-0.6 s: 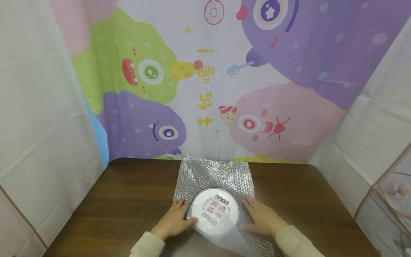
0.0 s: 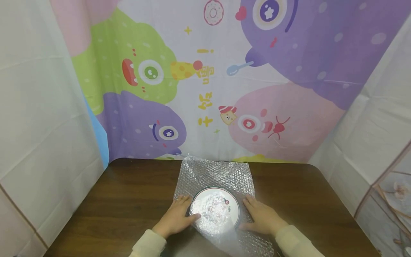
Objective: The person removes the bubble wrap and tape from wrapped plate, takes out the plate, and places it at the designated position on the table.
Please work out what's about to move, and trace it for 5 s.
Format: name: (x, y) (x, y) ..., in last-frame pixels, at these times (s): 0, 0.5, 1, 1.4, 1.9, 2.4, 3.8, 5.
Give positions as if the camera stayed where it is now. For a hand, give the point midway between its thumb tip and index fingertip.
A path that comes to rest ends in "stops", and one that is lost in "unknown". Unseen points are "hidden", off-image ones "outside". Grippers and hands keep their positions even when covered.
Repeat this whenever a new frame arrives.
left hand: (195, 202) (194, 199) (193, 198) (191, 200) (187, 203) (188, 214) (188, 233) (191, 212)

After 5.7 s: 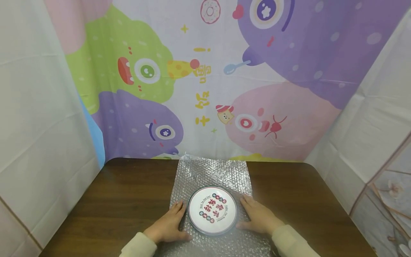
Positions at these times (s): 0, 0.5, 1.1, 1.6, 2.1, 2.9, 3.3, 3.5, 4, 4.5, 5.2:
white plate with red lettering: (213, 210) (213, 210) (213, 210) (213, 210) (213, 210) (213, 210) (216, 208) (222, 204) (243, 196) (270, 193) (286, 200)

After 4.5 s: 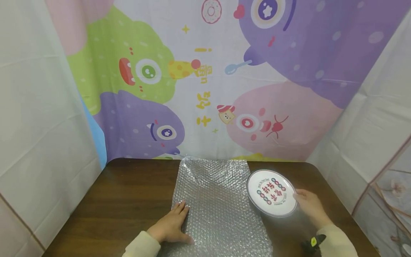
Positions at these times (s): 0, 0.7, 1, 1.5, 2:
white plate with red lettering: (272, 193) (288, 200) (288, 202) stops
right hand: (288, 190) (305, 196) (305, 199) stops

